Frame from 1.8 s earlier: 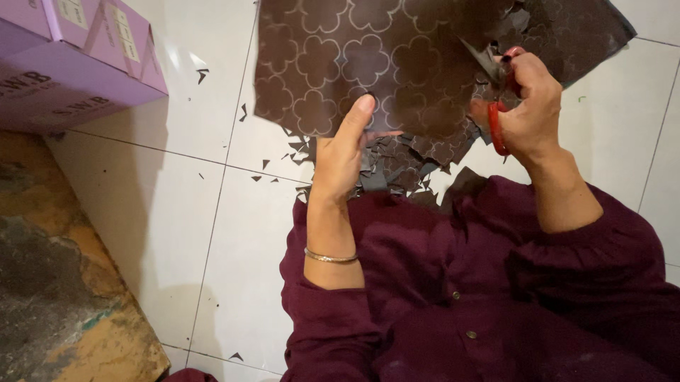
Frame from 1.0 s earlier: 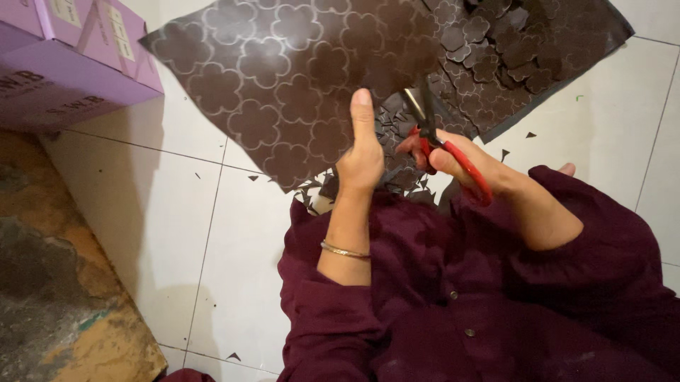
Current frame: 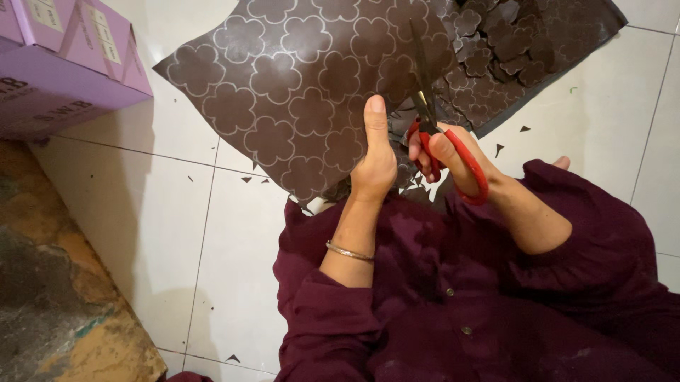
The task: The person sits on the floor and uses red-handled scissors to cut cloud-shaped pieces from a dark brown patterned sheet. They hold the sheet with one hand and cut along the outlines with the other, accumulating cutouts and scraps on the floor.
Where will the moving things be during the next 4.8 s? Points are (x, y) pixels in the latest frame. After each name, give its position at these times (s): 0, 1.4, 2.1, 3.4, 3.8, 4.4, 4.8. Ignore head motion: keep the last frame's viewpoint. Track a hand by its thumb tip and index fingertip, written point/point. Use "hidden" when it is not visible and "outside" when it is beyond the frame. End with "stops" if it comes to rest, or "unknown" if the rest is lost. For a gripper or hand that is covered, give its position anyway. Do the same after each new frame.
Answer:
red-handled scissors: (430, 125) (436, 123) (442, 126) (443, 126) (445, 127) (444, 121) (450, 118)
dark brown patterned sheet: (303, 85) (304, 84) (315, 84) (329, 79) (332, 81) (321, 80) (332, 79)
left hand: (374, 101)/(387, 92) (369, 104)/(376, 91) (372, 105)/(379, 93) (386, 113)/(408, 106) (393, 117)/(404, 111) (379, 116)/(384, 104) (387, 121)/(398, 107)
right hand: (440, 138)/(417, 156) (432, 137)/(433, 157) (458, 136)/(438, 163) (466, 136)/(418, 164) (463, 138)/(423, 161) (461, 134)/(433, 161) (472, 135)/(431, 161)

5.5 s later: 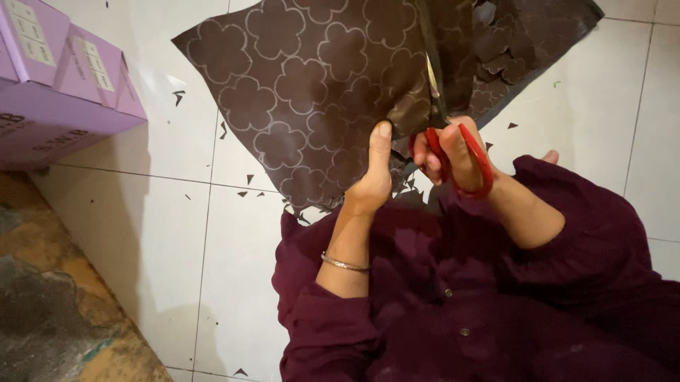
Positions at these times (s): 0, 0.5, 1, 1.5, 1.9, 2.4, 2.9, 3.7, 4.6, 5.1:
red-handled scissors: (440, 119) (441, 113) (442, 111) (450, 108) (452, 105) (455, 104) (459, 101) (467, 89) (473, 72) (487, 60)
dark brown patterned sheet: (324, 90) (325, 89) (315, 89) (332, 90) (333, 90) (336, 89) (347, 89) (356, 89) (355, 87) (366, 78)
left hand: (382, 126)/(390, 116) (381, 132)/(403, 123) (378, 134)/(382, 123) (388, 132)/(396, 122) (389, 130)/(414, 123) (391, 137)/(414, 125) (401, 140)/(423, 128) (396, 142)/(414, 132) (379, 136)/(378, 130) (391, 139)/(389, 127)
right hand: (459, 130)/(425, 163) (463, 123)/(424, 158) (467, 123)/(425, 152) (476, 118)/(425, 148) (478, 115)/(444, 152) (479, 108)/(440, 149) (483, 102)/(428, 133) (495, 88)/(449, 135) (519, 73)/(439, 125) (486, 71)/(456, 88)

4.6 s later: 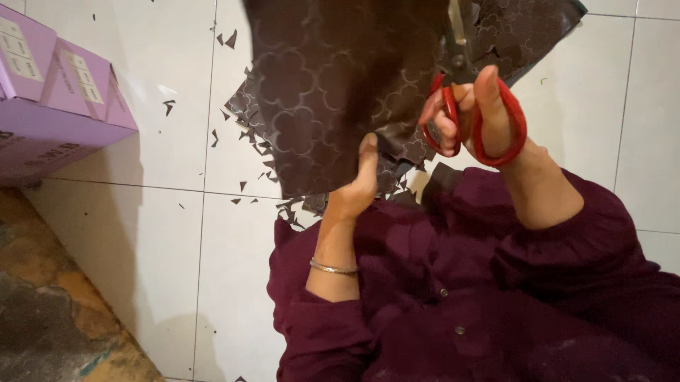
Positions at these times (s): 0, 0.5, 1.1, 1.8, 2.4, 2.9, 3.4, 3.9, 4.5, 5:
red-handled scissors: (460, 72) (474, 60) (511, 53) (522, 49) (523, 49) (517, 63) (535, 37) (433, 125) (417, 146) (424, 141)
dark brown patterned sheet: (345, 90) (356, 81) (403, 80) (410, 77) (413, 76) (434, 100) (395, 78) (262, 73) (304, 73) (315, 73)
left hand: (371, 139)/(370, 132) (383, 141)/(381, 129) (363, 124)/(366, 108) (356, 124)/(366, 106) (364, 121)/(373, 103) (365, 136)/(370, 135) (363, 121)/(374, 109) (310, 104)/(297, 85) (362, 113)/(349, 92) (378, 108)/(364, 86)
right hand: (505, 72)/(429, 125) (473, 70)/(445, 88) (463, 84)/(474, 68) (472, 74)/(498, 74) (474, 70)/(498, 71) (479, 89)/(494, 75) (506, 46)/(498, 34) (432, 147)/(415, 147) (415, 169)/(404, 166) (426, 156)/(408, 160)

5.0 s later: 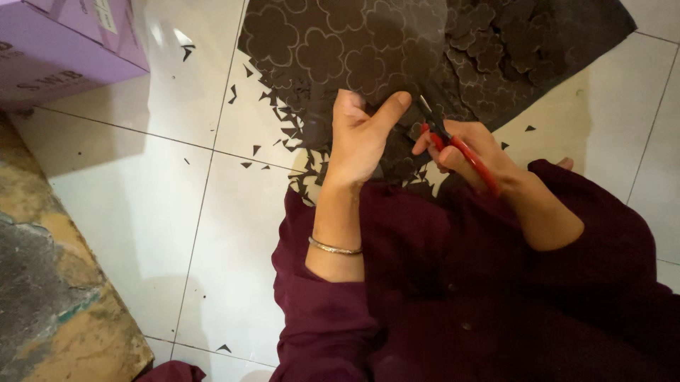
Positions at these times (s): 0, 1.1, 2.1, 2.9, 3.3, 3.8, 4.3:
dark brown patterned sheet: (345, 48) (348, 52) (357, 56) (364, 60) (369, 60) (379, 67) (390, 69)
left hand: (404, 96)/(393, 71) (400, 108)/(399, 98) (404, 112)/(400, 101) (412, 117)/(409, 116) (409, 123)/(404, 95) (393, 107)/(392, 91) (401, 113)/(396, 94)
right hand: (446, 153)/(423, 156) (462, 153)/(448, 164) (460, 155)/(434, 172) (460, 153)/(437, 170) (451, 153)/(444, 170) (466, 161)/(434, 177) (461, 161)/(452, 174)

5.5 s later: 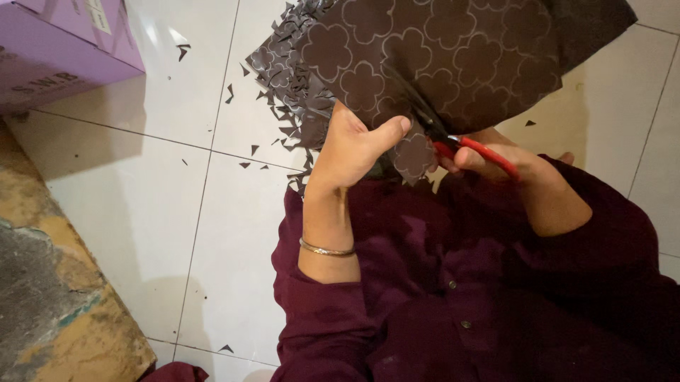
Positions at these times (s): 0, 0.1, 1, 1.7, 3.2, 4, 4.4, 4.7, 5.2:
dark brown patterned sheet: (430, 64) (432, 62) (404, 60) (404, 61) (429, 62) (438, 57) (442, 58) (446, 61) (449, 60)
left hand: (401, 124)/(393, 86) (408, 120)/(401, 93) (393, 105)/(352, 24) (409, 110)/(349, 13) (415, 117)/(354, 21) (413, 122)/(360, 32) (416, 122)/(374, 36) (416, 124)/(378, 40) (411, 123)/(374, 37)
right hand: (467, 156)/(445, 172) (473, 157)/(446, 171) (457, 160)/(465, 167) (478, 164)/(462, 171) (455, 159)/(440, 165) (451, 151)/(439, 161) (447, 149)/(430, 159) (449, 145)/(433, 158) (446, 131)/(444, 172)

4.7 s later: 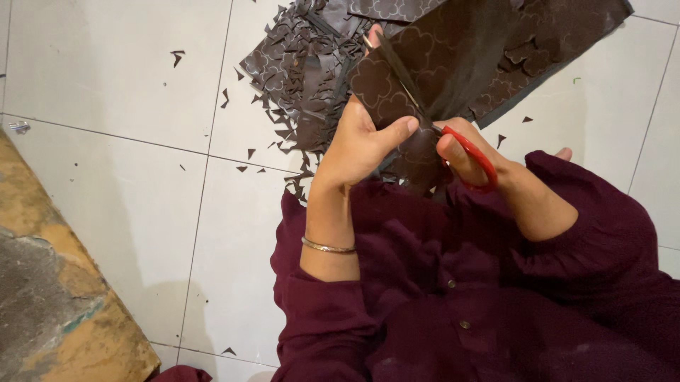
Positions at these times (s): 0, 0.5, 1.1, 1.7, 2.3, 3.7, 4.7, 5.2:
red-handled scissors: (436, 127) (434, 129) (480, 73) (539, 58) (532, 42) (465, 73) (505, 65) (432, 107)
dark brown patterned sheet: (441, 58) (443, 57) (430, 52) (430, 52) (460, 29) (363, 44) (412, 55) (307, 54)
narrow brown patterned strip: hidden (378, 96) (346, 73) hidden hidden hidden hidden hidden
left hand: (413, 122)/(372, 39) (408, 121)/(369, 36) (360, 100)/(305, 53) (393, 81)/(362, 32) (382, 70)/(378, 59) (404, 95)/(403, 81) (403, 88)/(408, 95) (340, 71)/(372, 74)
right hand: (446, 142)/(432, 156) (444, 129)/(443, 169) (515, 56)/(447, 120) (533, 32)/(499, 64) (505, 26)/(498, 45) (435, 96)/(433, 94) (465, 89)/(474, 79) (424, 126)/(411, 123)

